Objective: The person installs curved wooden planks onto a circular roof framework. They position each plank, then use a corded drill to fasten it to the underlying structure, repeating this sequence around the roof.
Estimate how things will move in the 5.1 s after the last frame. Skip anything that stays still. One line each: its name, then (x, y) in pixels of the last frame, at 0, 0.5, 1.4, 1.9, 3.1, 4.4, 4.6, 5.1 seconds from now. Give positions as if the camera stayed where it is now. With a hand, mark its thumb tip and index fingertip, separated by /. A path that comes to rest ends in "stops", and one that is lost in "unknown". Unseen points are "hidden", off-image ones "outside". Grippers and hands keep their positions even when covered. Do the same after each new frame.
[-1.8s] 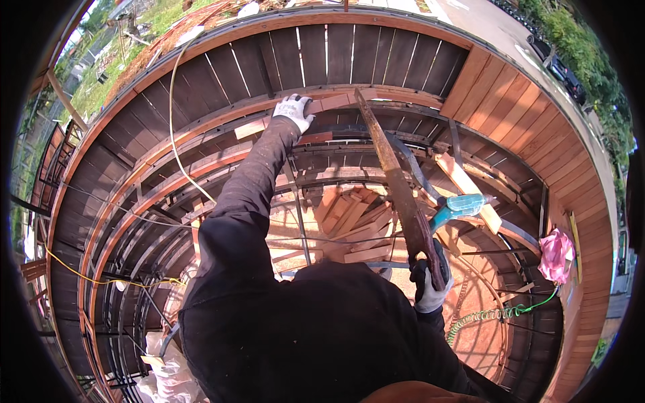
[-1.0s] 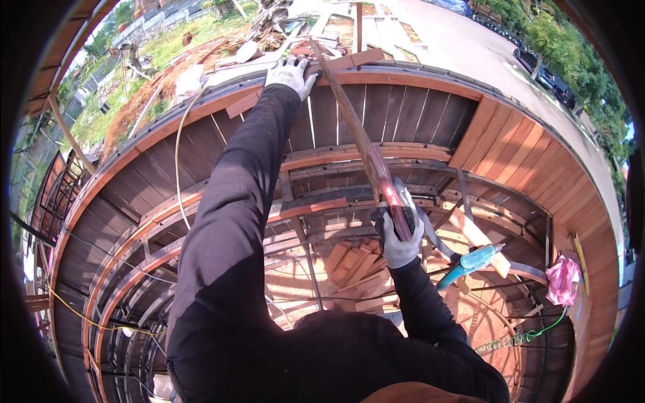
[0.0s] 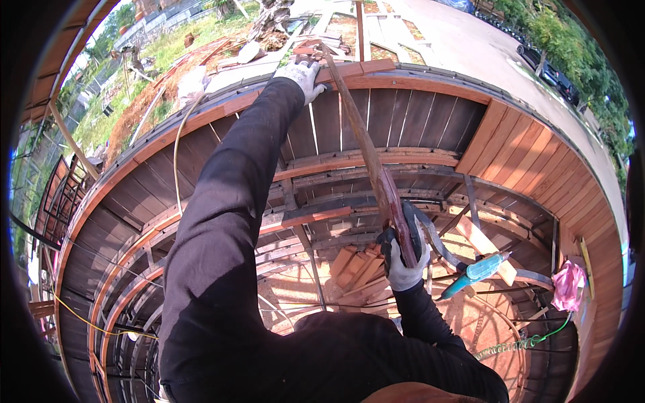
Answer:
hand saw with reddish handle: (373, 163) (365, 153) (363, 141) (352, 109) (366, 153) (400, 274) (420, 248) (436, 279)
notched reddish wooden strip: (322, 75) (331, 71) (327, 72) (329, 71) (330, 71) (316, 209) (357, 255) (416, 327)
left hand: (323, 86)/(315, 64) (324, 65)/(315, 63) (325, 62)/(311, 68) (324, 63)/(317, 67) (326, 63)/(313, 66) (319, 235)/(310, 224) (346, 290)/(347, 282) (394, 346)/(387, 319)
right hand: (390, 241)/(408, 217) (379, 224)/(393, 198) (383, 200)/(403, 172) (367, 179)/(383, 151) (378, 217)/(400, 184) (404, 321)/(414, 306) (423, 310)/(432, 286) (437, 318)/(445, 307)

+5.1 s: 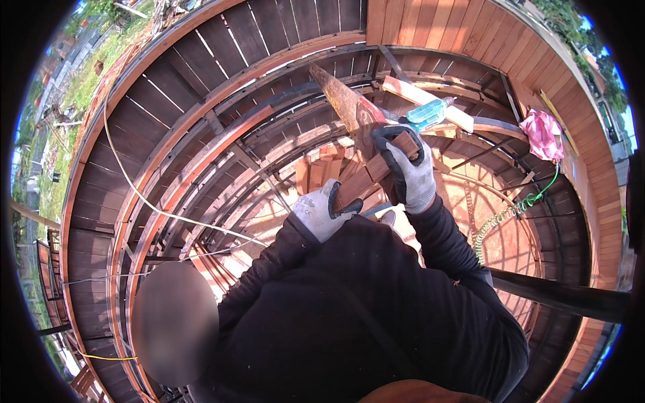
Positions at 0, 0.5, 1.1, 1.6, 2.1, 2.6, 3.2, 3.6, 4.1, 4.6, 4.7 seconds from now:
hand saw with reddish handle: (353, 111) (365, 126) (357, 131) (414, 94) (437, 99) (430, 85) (353, 70) (265, 27) (240, 39) (231, 31) (234, 34)
notched reddish wooden strip: (365, 177) (377, 196) (382, 210) (433, 193) (440, 187) (415, 183) (191, 34) (192, 20) stops
short reddish wooden offcut: hidden hidden hidden (187, 172) (188, 161) (207, 143) stops
left hand: (356, 211)/(337, 186) (360, 227)/(349, 204) (367, 238)/(355, 214) (234, 140)/(226, 127) (229, 132)/(217, 111) (376, 187)/(390, 181) (204, 34)/(184, 30) (200, 26)/(188, 13) (184, 23)/(182, 22) stops
right hand: (379, 154)/(379, 138) (395, 175)/(398, 166) (401, 190)/(400, 175) (459, 177)/(458, 163) (476, 174)/(469, 158) (443, 176)/(440, 164) (385, 174)/(396, 142) (309, 77)/(318, 45) (280, 82)/(281, 53) (271, 71)/(274, 44) (274, 76)/(277, 49)

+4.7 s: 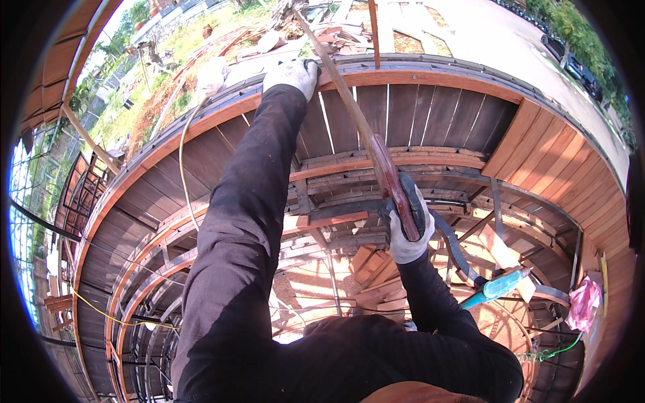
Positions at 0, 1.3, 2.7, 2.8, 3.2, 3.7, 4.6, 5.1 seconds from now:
hand saw with reddish handle: (367, 133) (373, 145) (425, 212) (419, 206) (517, 320) (572, 310) (569, 289) (569, 289)
notched reddish wooden strip: (319, 74) (325, 74) (329, 70) (330, 66) (294, 53) (406, 315) (429, 256) (424, 247)
left hand: (307, 73)/(305, 67) (313, 65)/(306, 65) (320, 56)/(310, 55) (320, 56)/(309, 56) (285, 44)/(277, 42) (414, 294)/(416, 311) (425, 241)/(428, 239) (424, 226)/(429, 228)
right hand: (392, 215)/(408, 185) (393, 220)/(410, 188) (430, 280)/(453, 250) (424, 275)/(445, 247) (470, 364)/(489, 354) (540, 329)/(550, 316) (517, 326)/(533, 318) (419, 381)/(425, 381)

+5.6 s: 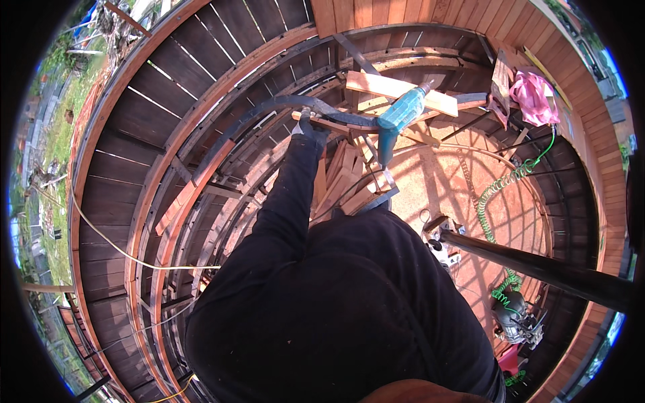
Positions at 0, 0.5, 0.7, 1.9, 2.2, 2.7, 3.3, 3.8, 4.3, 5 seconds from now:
left hand: (305, 108)/(311, 106) (317, 111)/(319, 107) (331, 116)/(331, 113) (330, 115)/(332, 113) (331, 116)/(333, 113) (329, 116)/(331, 113) (330, 115)/(332, 116) (330, 119)/(329, 117) (329, 124)/(329, 123) (337, 125)/(336, 123)
right hand: (418, 252)/(424, 249) (417, 254)/(424, 251) (418, 254)/(424, 252) (418, 254)/(424, 253) (419, 255)/(424, 254) (418, 254)/(423, 254) (419, 248)/(424, 248) (426, 236)/(430, 231) (451, 179)/(452, 178) (449, 176)/(449, 175)

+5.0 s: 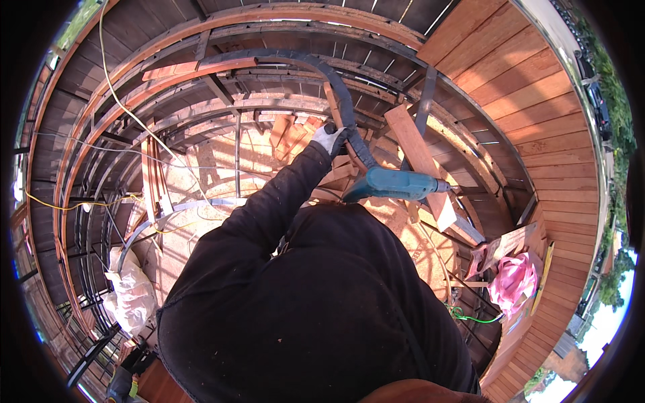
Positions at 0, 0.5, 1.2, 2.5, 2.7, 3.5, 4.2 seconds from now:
hand saw with reddish handle: (504, 247) (504, 247) (504, 247) (522, 128) (443, 35) outside (355, 4)
notched reddish wooden strip: (338, 119) (336, 114) (332, 100) outside outside outside outside
left hand: (349, 133)/(351, 130) (347, 132)/(347, 132) (339, 112)/(345, 114) outside outside outside outside
right hand: (394, 253)/(396, 252) (395, 248)/(396, 248) (465, 243)/(490, 236) (475, 231)/(504, 219) (430, 146)/(471, 128) (360, 88)/(403, 55) (336, 95)/(367, 61)

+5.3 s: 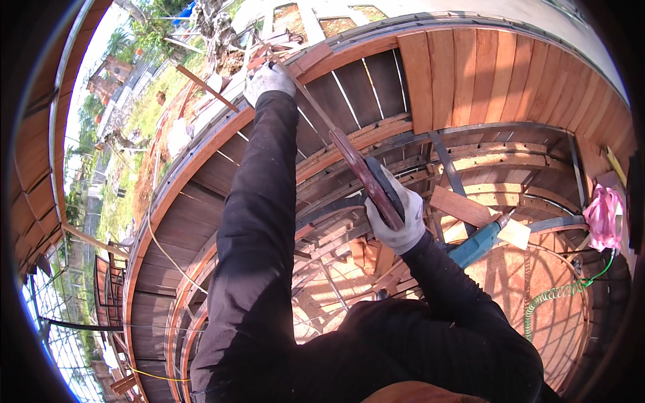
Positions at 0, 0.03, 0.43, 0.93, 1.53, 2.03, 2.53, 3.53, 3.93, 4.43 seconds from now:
hand saw with reddish handle: (338, 136) (332, 129) (323, 114) (325, 120) (333, 133) (324, 110) (316, 103) (343, 133) (341, 132) (315, 95)
right hand: (371, 204)/(377, 166) (370, 200)/(377, 165) (365, 193)/(372, 152) (364, 197)/(366, 162) (359, 193)/(362, 161) (364, 186)/(371, 149) (358, 180)/(362, 144) (370, 193)/(374, 153) (370, 190)/(373, 151) (353, 170)/(358, 130)

